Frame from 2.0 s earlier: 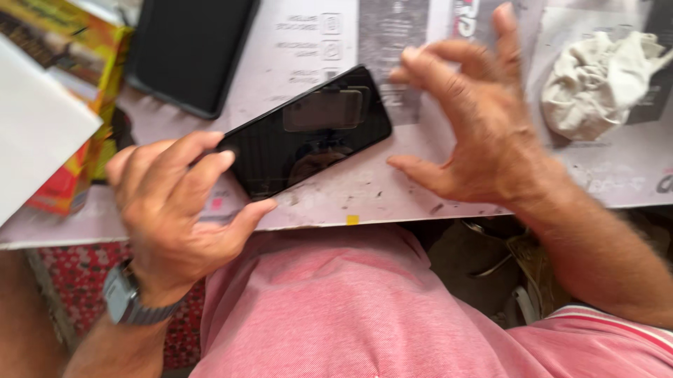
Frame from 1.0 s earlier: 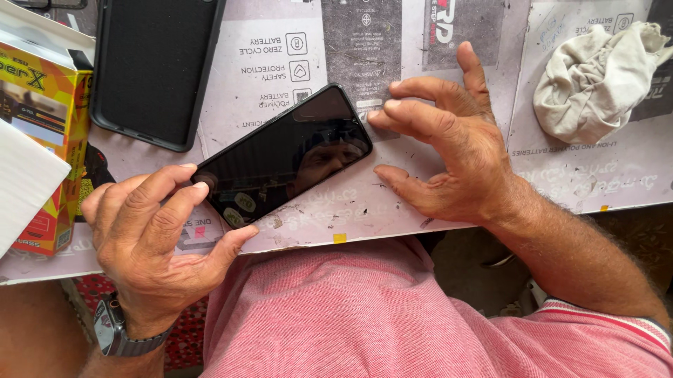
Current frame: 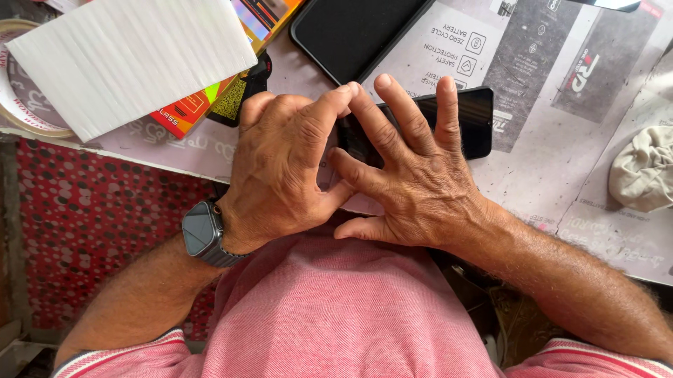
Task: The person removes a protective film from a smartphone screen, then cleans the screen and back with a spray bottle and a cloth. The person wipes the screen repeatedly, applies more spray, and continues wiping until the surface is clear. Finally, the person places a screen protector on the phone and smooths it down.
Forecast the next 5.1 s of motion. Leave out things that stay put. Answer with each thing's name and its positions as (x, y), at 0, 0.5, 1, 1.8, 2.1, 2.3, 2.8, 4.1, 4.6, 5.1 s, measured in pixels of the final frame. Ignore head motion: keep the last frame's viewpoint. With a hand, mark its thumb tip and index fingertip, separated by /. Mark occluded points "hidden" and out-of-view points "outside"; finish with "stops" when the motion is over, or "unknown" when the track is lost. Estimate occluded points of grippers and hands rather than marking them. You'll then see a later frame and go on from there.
clear glass screen protector: (419, 126) (420, 141) (424, 139) (422, 136) (418, 137) (417, 136) (420, 137) (416, 143) stops
left hand: (357, 170)/(349, 88) (369, 188)/(355, 114) (361, 187)/(358, 115) (364, 188)/(350, 136) (367, 188)/(352, 137) (366, 187)/(351, 136) (369, 188)/(356, 138) (362, 192)/(353, 142) stops
right hand: (329, 238)/(333, 154) (478, 174)/(527, 115) (474, 171)/(526, 124) (475, 167)/(520, 127) (484, 164)/(497, 156) (482, 168)/(490, 160) (481, 167)/(494, 157) (462, 188)/(481, 149) (453, 190)/(479, 144) (442, 197)/(475, 146)

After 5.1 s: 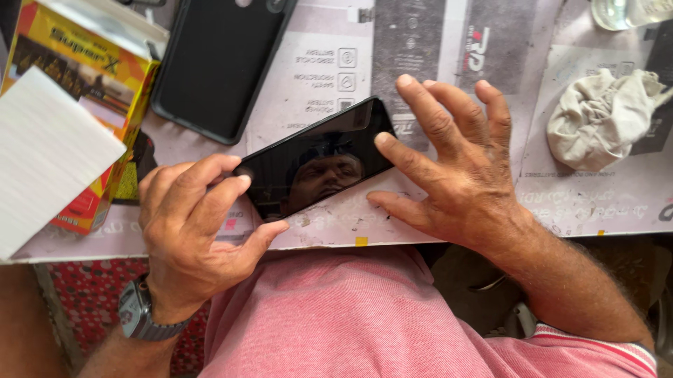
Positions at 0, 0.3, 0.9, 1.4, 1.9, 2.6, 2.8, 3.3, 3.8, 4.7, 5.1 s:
clear glass screen protector: (314, 159) (318, 160) (313, 162) (315, 161) (319, 158) (322, 156) stops
left hand: (284, 224)/(243, 182) (285, 224)/(241, 186) (281, 226)/(242, 186) (283, 224)/(243, 185) (282, 221)/(243, 185) (288, 219)/(251, 179) (289, 218)/(253, 178) stops
right hand: (371, 202)/(383, 144) (376, 200)/(386, 143) (382, 190)/(391, 146) (380, 213)/(377, 149) (373, 207)/(380, 143) (373, 205)/(369, 143) (368, 206)/(370, 142) (367, 208)/(365, 145) (376, 213)/(358, 148) (377, 216)/(355, 145) (376, 217)/(351, 150)

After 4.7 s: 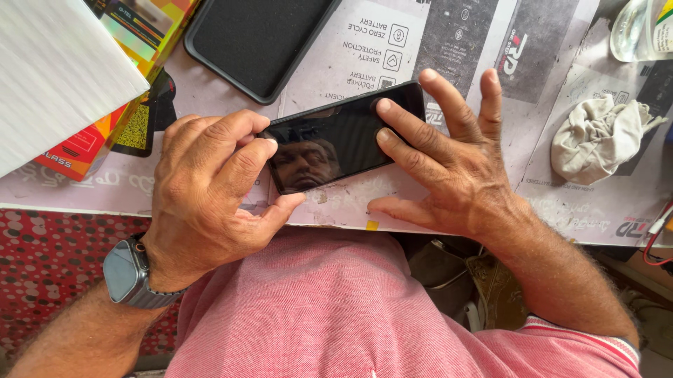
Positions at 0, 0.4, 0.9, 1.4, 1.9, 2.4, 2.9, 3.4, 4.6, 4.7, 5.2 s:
right hand: (376, 208)/(375, 132) (375, 210)/(372, 136) (374, 206)/(369, 136) (373, 210)/(368, 139) (370, 211)/(366, 139) (369, 209)/(364, 138) (368, 206)/(363, 136) (366, 210)/(363, 138) (357, 209)/(359, 142) stops

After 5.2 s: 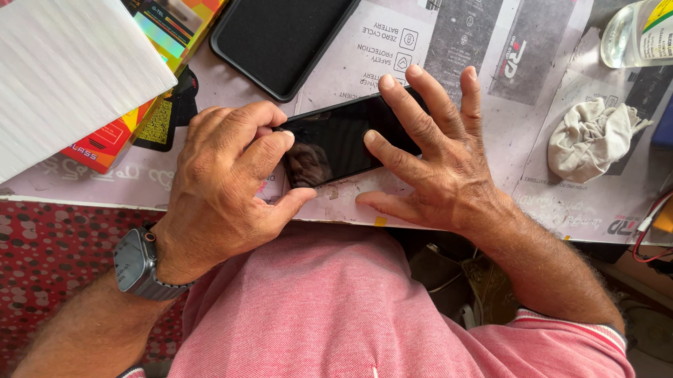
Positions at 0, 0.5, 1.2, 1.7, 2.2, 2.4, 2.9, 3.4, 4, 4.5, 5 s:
left hand: (308, 197)/(291, 144) (308, 197)/(291, 144) (309, 200)/(292, 147) (308, 202)/(293, 150) (311, 203)/(296, 151) (311, 203)/(296, 151) (312, 202)/(297, 150) (313, 205)/(297, 154) stops
right hand: (362, 202)/(363, 137) (363, 202)/(363, 139) (362, 203)/(360, 143) (362, 206)/(356, 147) (362, 210)/(353, 148) (363, 207)/(353, 148) (362, 207)/(349, 148) (364, 207)/(348, 150) (357, 225)/(353, 148) (357, 222)/(350, 147) (354, 225)/(345, 146)

